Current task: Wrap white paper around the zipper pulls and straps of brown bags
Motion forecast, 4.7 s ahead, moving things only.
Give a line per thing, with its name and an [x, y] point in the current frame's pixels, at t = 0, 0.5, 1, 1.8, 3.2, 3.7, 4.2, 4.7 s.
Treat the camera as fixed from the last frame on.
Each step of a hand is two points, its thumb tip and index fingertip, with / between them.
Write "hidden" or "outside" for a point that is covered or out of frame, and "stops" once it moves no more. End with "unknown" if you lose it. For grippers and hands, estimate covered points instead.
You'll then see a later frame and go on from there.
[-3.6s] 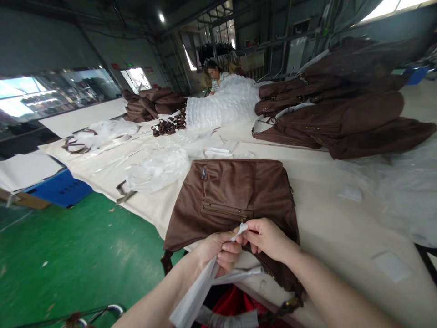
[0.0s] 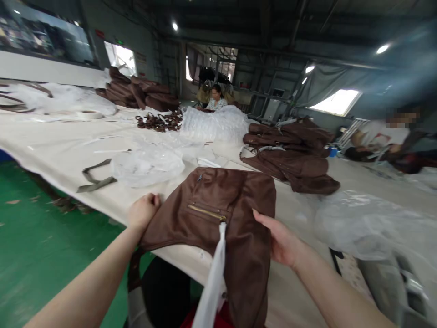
brown leather bag: [222, 214] [338, 157] [307, 135] stops
brown leather bag: [290, 164] [287, 163] [285, 163] [287, 163] [229, 240] [234, 237] [249, 219] [248, 222]
long white paper strip: [215, 273] [332, 158] hidden hidden hidden hidden hidden hidden
small white paper piece: hidden hidden hidden hidden hidden [349, 264] [259, 234] [253, 234]
right hand: [250, 214]/[241, 224] outside/[405, 124] [297, 165]/[300, 165] [294, 165]/[292, 168] [296, 252]/[289, 243] [339, 271]/[332, 271] [262, 231]/[259, 240] [268, 247]/[264, 245]

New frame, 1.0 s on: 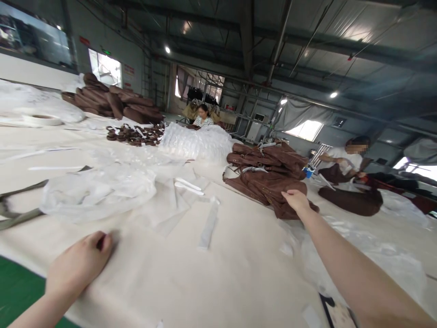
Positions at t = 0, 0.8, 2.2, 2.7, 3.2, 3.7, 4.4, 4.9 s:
brown leather bag: [270, 189] [273, 189] [203, 300] [212, 291] [231, 269] stops
small white paper piece: hidden hidden hidden [346, 320] [243, 290] [236, 289] [236, 301] [240, 307]
right hand: [282, 191]/[284, 191] [279, 191]/[276, 194] [288, 313]/[279, 296] outside [247, 285]/[243, 297] [254, 304]/[249, 302] [255, 308]/[254, 315] [250, 309]/[250, 318]

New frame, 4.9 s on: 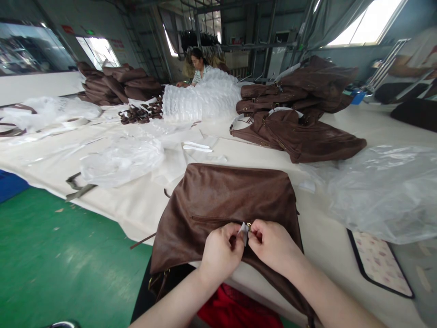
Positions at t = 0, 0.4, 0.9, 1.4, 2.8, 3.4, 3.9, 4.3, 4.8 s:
brown leather bag: [231, 208] [232, 208] [233, 208] [234, 206] [234, 205] [235, 205] [223, 212] [222, 201] [222, 202]
small white paper piece: [244, 233] [244, 233] [241, 232] [243, 227] [239, 225] [241, 232] [245, 227] stops
left hand: [240, 234]/[247, 234] [240, 237]/[248, 239] [246, 233]/[251, 237] [245, 224]/[245, 234] [242, 223]/[241, 222] [247, 229]/[244, 227] [244, 232]/[244, 233] stops
right hand: [254, 234]/[254, 240] [254, 236]/[254, 242] [255, 244]/[250, 243] [253, 233]/[251, 239] [255, 234]/[247, 235] [257, 236]/[249, 237] [339, 244]/[325, 237] outside outside

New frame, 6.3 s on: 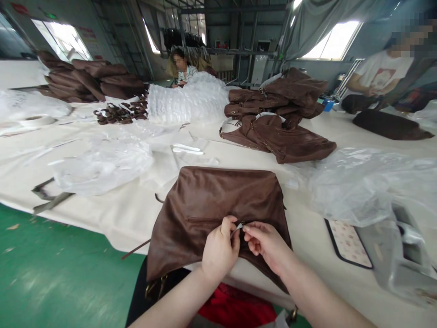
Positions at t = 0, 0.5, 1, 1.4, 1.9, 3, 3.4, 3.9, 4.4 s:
small white paper piece: [239, 227] [238, 229] [243, 234] [241, 233] [240, 234] [243, 245] [240, 234] [251, 221] [251, 220]
left hand: [234, 233]/[237, 223] [240, 229]/[241, 229] [238, 240]/[245, 236] [237, 240]/[233, 230] [235, 241]/[243, 233] [236, 231]/[241, 235] [248, 227]/[245, 221] [245, 221]/[245, 221] [248, 220]/[245, 218]
right hand: [243, 228]/[245, 234] [240, 235]/[239, 237] [244, 236]/[246, 242] [246, 237]/[243, 239] [242, 237]/[242, 245] [241, 237]/[246, 249] [242, 241]/[238, 239] [254, 222]/[254, 229] [254, 227]/[256, 230]

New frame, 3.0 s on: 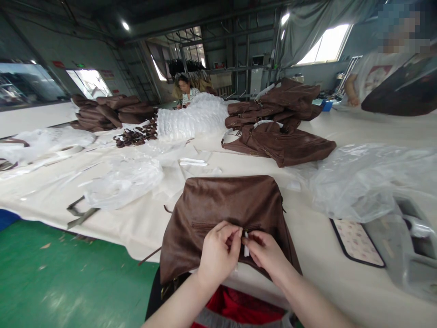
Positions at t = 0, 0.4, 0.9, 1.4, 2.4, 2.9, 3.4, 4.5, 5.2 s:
small white paper piece: [246, 246] [243, 237] [254, 224] [254, 223] hidden hidden hidden hidden hidden
left hand: [238, 233]/[243, 236] [250, 229]/[247, 224] [248, 223]/[247, 224] [251, 223]/[248, 221] [225, 239]/[214, 197] [225, 234]/[214, 199] [225, 235]/[214, 200] [224, 232]/[214, 199] [222, 229]/[214, 198]
right hand: [243, 238]/[249, 250] [246, 243]/[243, 242] [257, 224]/[259, 232] [258, 230]/[260, 233] [244, 229]/[243, 233] [247, 230]/[247, 232] [249, 228]/[247, 232] [249, 225]/[248, 228] [256, 235]/[257, 237]

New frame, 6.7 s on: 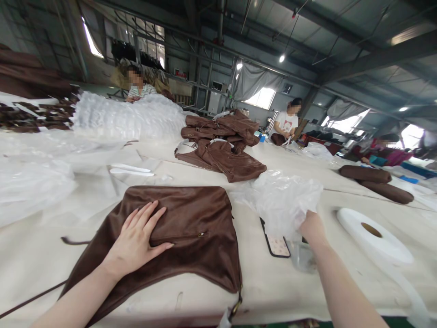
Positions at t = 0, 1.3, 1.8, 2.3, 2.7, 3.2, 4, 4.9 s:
brown leather bag: [172, 233] [175, 234] [175, 234] [175, 236] [179, 233] [180, 231] [177, 235] [182, 238]
long white paper strip: hidden [239, 220] [239, 220] [242, 214] [239, 213] [236, 218] [247, 216] hidden
left hand: [169, 241]/[165, 209] [169, 240]/[165, 210] [168, 239]/[165, 210] [168, 239]/[164, 210] [170, 243]/[165, 211] [170, 242]/[164, 211] outside outside
right hand: [295, 213]/[294, 213] [249, 219]/[245, 222] [242, 204]/[240, 196] [246, 199]/[243, 198] [252, 218]/[252, 217] [260, 236]/[261, 236] [237, 249]/[230, 232] outside

